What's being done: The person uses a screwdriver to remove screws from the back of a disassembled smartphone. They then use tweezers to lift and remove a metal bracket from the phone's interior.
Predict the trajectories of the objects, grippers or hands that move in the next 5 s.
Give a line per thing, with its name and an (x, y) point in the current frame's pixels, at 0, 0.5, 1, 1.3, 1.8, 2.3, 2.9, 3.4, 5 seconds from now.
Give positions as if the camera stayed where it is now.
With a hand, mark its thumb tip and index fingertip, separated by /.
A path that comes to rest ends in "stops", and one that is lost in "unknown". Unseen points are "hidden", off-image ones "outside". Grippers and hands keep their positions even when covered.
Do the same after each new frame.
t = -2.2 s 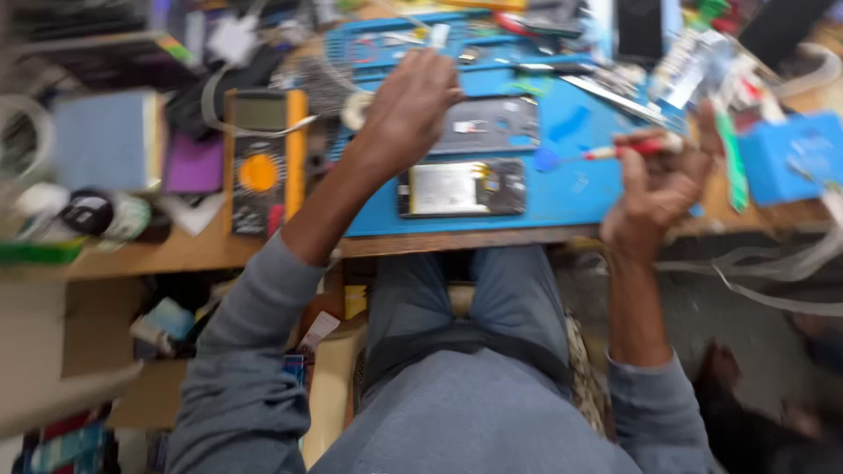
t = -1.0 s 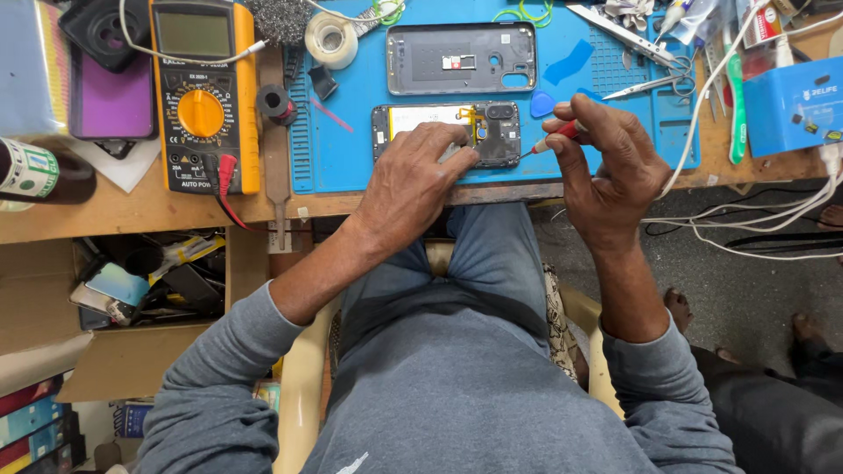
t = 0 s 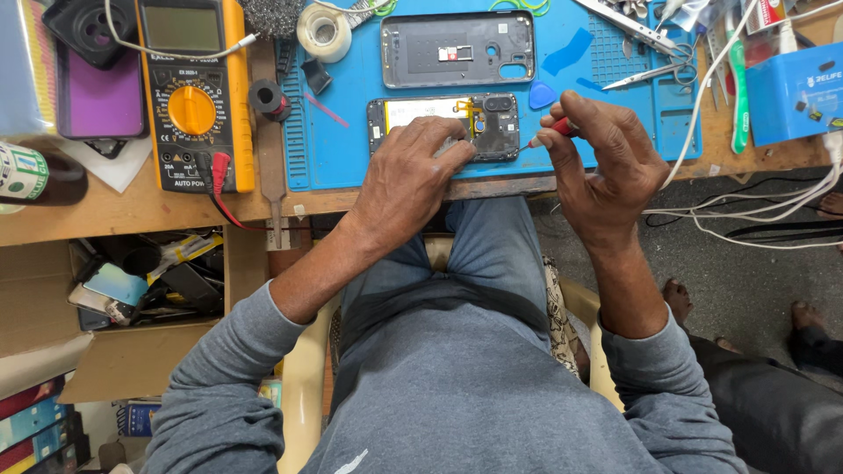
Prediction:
red-handled precision screwdriver: (561, 126) (558, 123) hidden hidden hidden hidden hidden hidden (629, 85)
left hand: (448, 164)/(469, 146) (446, 166)/(465, 148) (450, 138)/(459, 94) (476, 125)/(489, 87) (468, 132)/(469, 82) (463, 134)/(469, 81) (467, 129)/(470, 88) (448, 148)/(453, 123) (447, 42)/(446, 32)
right hand: (537, 131)/(565, 96) (528, 126)/(561, 92) (483, 146)/(497, 96) (498, 137)/(507, 93) (493, 133)/(504, 83) (493, 142)/(507, 94) (490, 144)/(505, 92) (487, 141)/(491, 99) (618, 100)/(676, 64)

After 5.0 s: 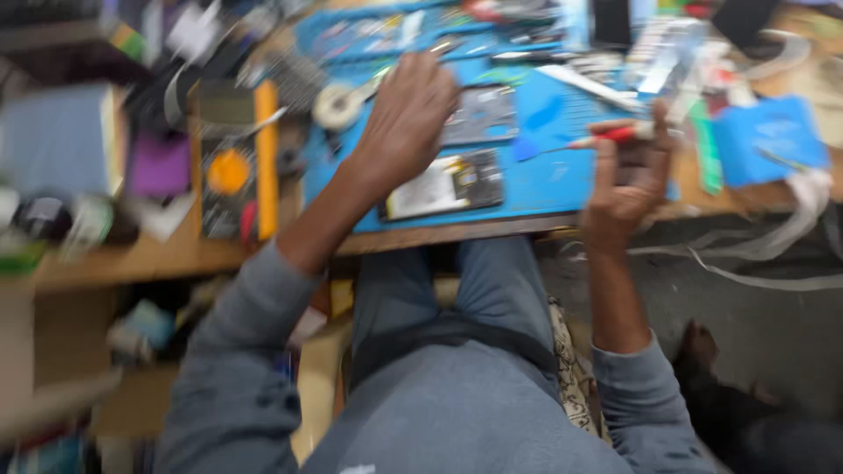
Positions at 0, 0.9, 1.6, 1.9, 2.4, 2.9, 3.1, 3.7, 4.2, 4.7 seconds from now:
red-handled precision screwdriver: (611, 136) (555, 160) (539, 152) (531, 144) (526, 146) (529, 144) (527, 147) (526, 144) (523, 144) (531, 148)
left hand: (448, 107)/(446, 99) (471, 218)/(458, 148) (469, 217)/(456, 152) (467, 216)/(457, 152) (493, 187)/(494, 123) (528, 167)/(521, 124) (530, 175)/(530, 99) (525, 173)/(518, 99) (529, 172)/(529, 93) (533, 172)/(532, 104)
right hand: (604, 148)/(650, 117) (542, 164)/(573, 127) (517, 162)/(540, 125) (523, 159)/(528, 120) (504, 163)/(518, 117) (520, 157)/(522, 119) (510, 166)/(524, 116) (522, 158)/(523, 117) (513, 159)/(523, 110) (513, 162)/(526, 113)

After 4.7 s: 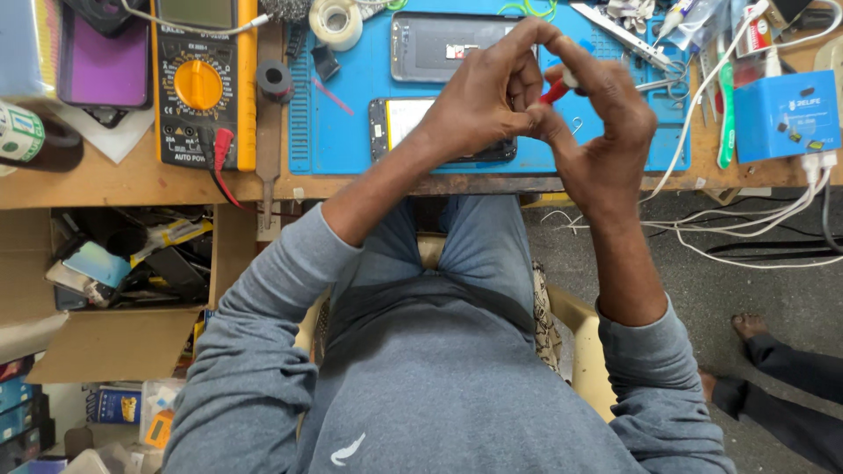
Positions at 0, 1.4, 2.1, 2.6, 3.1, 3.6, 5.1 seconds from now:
red-handled precision screwdriver: (555, 92) (653, 91) (548, 90) (535, 93) (538, 80) (539, 76) (539, 83)
left hand: (549, 122)/(561, 41) (479, 50)/(478, 41) (467, 173)/(475, 84) (466, 171)/(472, 86) (526, 105)/(532, 27) (540, 108)/(534, 21) (513, 109)/(540, 33)
right hand: (533, 107)/(564, 45) (624, 100)/(712, 69) (526, 103)/(570, 57) (511, 102)/(544, 56) (508, 91)/(531, 35) (520, 85)/(539, 28) (515, 107)/(553, 42)

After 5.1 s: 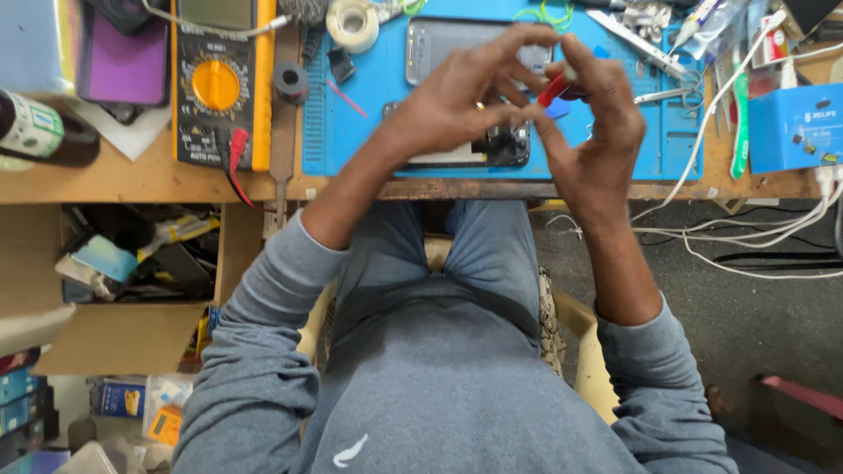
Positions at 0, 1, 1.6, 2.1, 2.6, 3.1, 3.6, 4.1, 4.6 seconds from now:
red-handled precision screwdriver: (552, 90) (603, 82) (581, 87) (563, 90) (577, 78) (573, 65) (577, 70) stops
left hand: (524, 115)/(554, 40) (479, 92)/(493, 60) (475, 170)/(484, 80) (475, 169)/(486, 85) (541, 103)/(563, 17) (549, 110)/(572, 26) (561, 106)/(594, 3) (565, 102)/(582, 10) (566, 111)/(593, 18)
right hand: (526, 113)/(568, 49) (579, 89)/(651, 49) (556, 96)/(610, 52) (537, 97)/(572, 51) (543, 89)/(583, 43) (552, 84)/(583, 24) (551, 86)/(586, 26) (552, 82)/(586, 32) (552, 93)/(597, 32)

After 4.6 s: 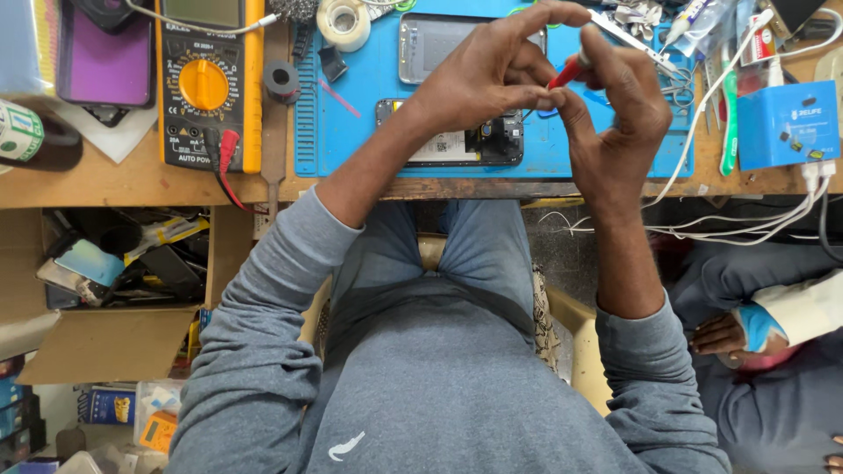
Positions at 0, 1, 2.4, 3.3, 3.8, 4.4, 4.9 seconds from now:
red-handled precision screwdriver: (566, 74) (644, 72) (528, 100) hidden hidden hidden hidden
left hand: (558, 110)/(584, 17) (490, 62)/(490, 57) (466, 172)/(464, 98) (460, 117)/(467, 91) (475, 106)/(459, 53) (453, 116)/(462, 48) (476, 133)/(478, 59)
right hand: (545, 91)/(589, 31) (617, 80)/(702, 46) (506, 115)/(549, 70) (473, 120)/(482, 92) (461, 110)/(475, 58) (467, 125)/(488, 67) (487, 129)/(486, 85)

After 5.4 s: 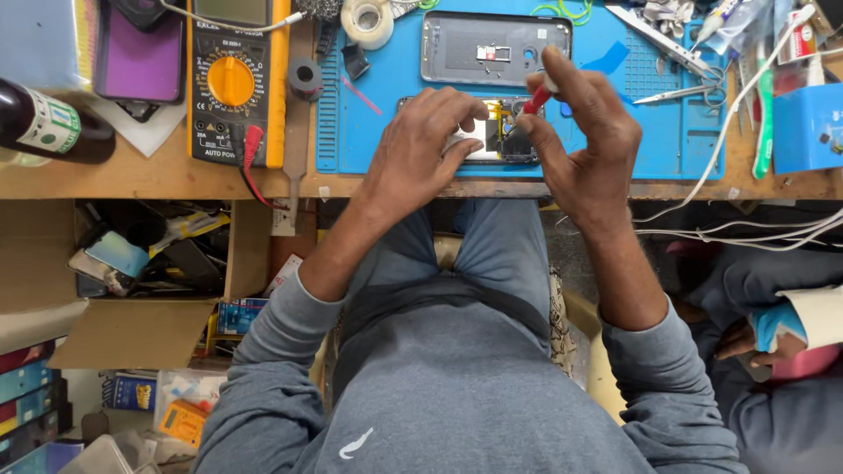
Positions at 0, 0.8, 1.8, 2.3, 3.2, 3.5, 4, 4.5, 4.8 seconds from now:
red-handled precision screwdriver: (536, 100) (602, 92) (564, 82) (549, 79) (536, 63) (536, 53) (533, 66) (543, 65) (542, 63)
left hand: (478, 145)/(482, 113) (487, 145)/(490, 119) (489, 138)/(483, 111) (490, 139)/(483, 110) (525, 83)/(522, 3) (524, 88)/(523, 16) (527, 96)/(534, 12) (536, 91)/(538, 11) (534, 95)/(539, 13)
right hand: (514, 116)/(549, 59) (584, 101)/(657, 38) (543, 95)/(593, 49) (519, 89)/(562, 39) (515, 77)/(528, 18) (515, 74)/(535, 0) (529, 82)/(529, 18) (525, 76)/(538, 11) (529, 76)/(544, 21)

